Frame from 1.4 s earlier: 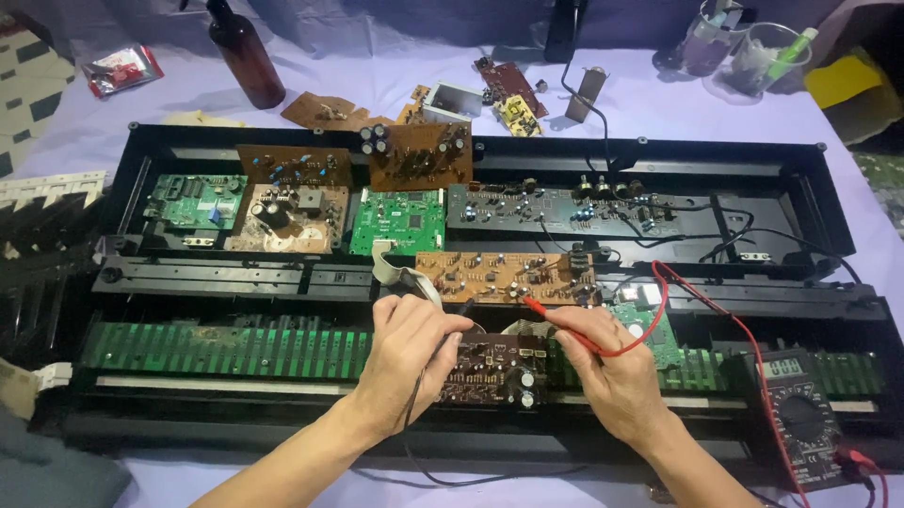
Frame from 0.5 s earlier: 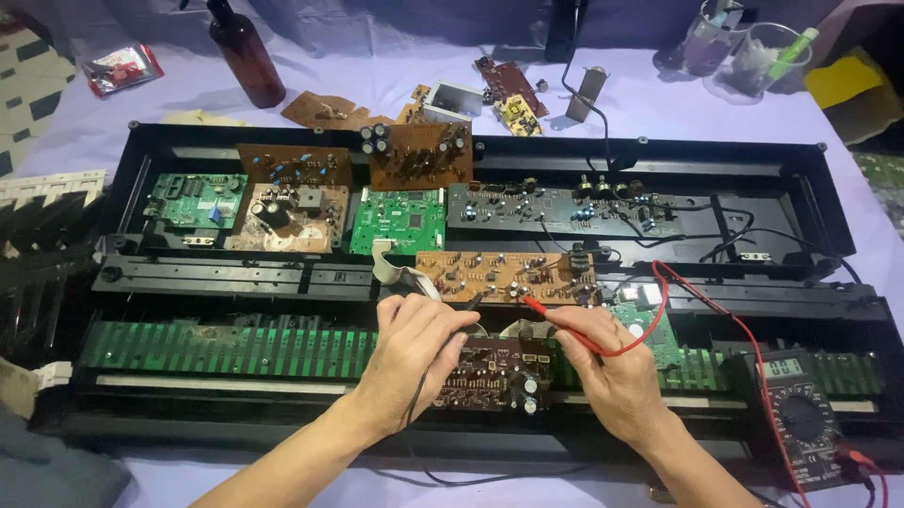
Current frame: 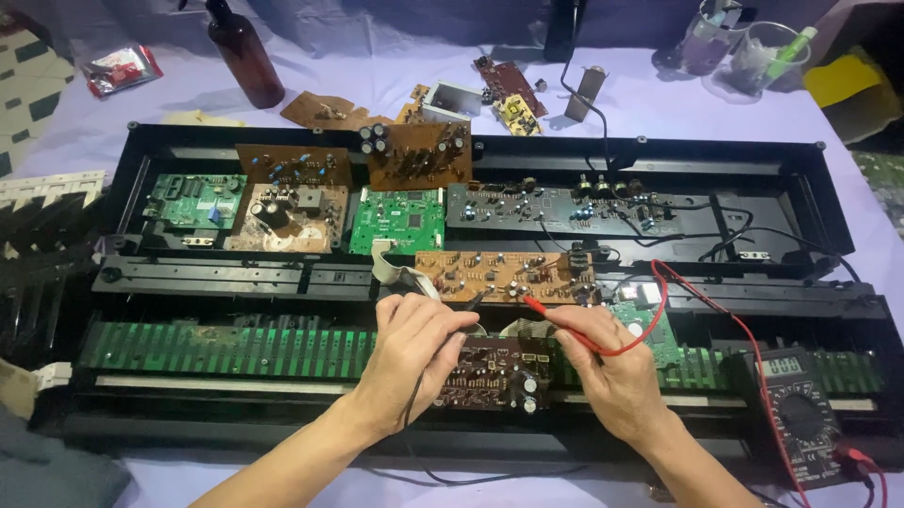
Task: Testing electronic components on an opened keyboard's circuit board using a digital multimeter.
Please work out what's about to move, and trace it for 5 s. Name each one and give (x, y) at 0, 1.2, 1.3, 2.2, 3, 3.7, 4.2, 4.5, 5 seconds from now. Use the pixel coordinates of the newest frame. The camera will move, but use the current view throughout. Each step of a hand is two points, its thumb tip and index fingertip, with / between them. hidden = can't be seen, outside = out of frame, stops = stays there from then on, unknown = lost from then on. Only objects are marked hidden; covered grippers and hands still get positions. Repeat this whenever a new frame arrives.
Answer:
right hand: (563, 336)/(550, 317) (571, 335)/(557, 313) (570, 334)/(557, 312) (571, 334)/(557, 312) (571, 333)/(557, 313) (580, 329)/(568, 313) stops

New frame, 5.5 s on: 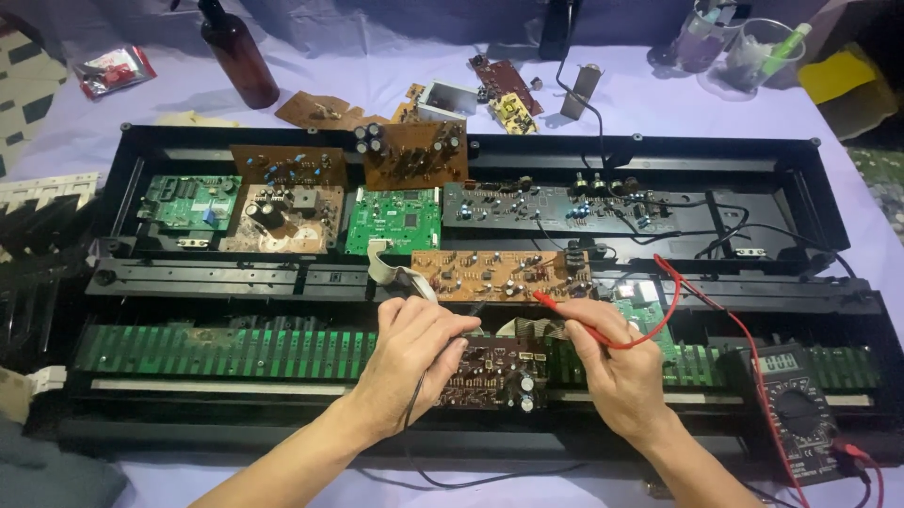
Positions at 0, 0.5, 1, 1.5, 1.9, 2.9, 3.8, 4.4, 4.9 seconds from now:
black multimeter probe: (453, 336) (454, 335) (454, 335) (454, 336) (454, 336) (445, 335) (434, 333) (427, 332) (423, 333)
left hand: (461, 341)/(475, 327) (461, 341)/(475, 327) (462, 342)/(475, 328) (461, 341)/(475, 327) (461, 341)/(475, 327) (457, 335)/(468, 330) (447, 332)/(458, 329) (435, 332)/(446, 331) (431, 332)/(442, 334)

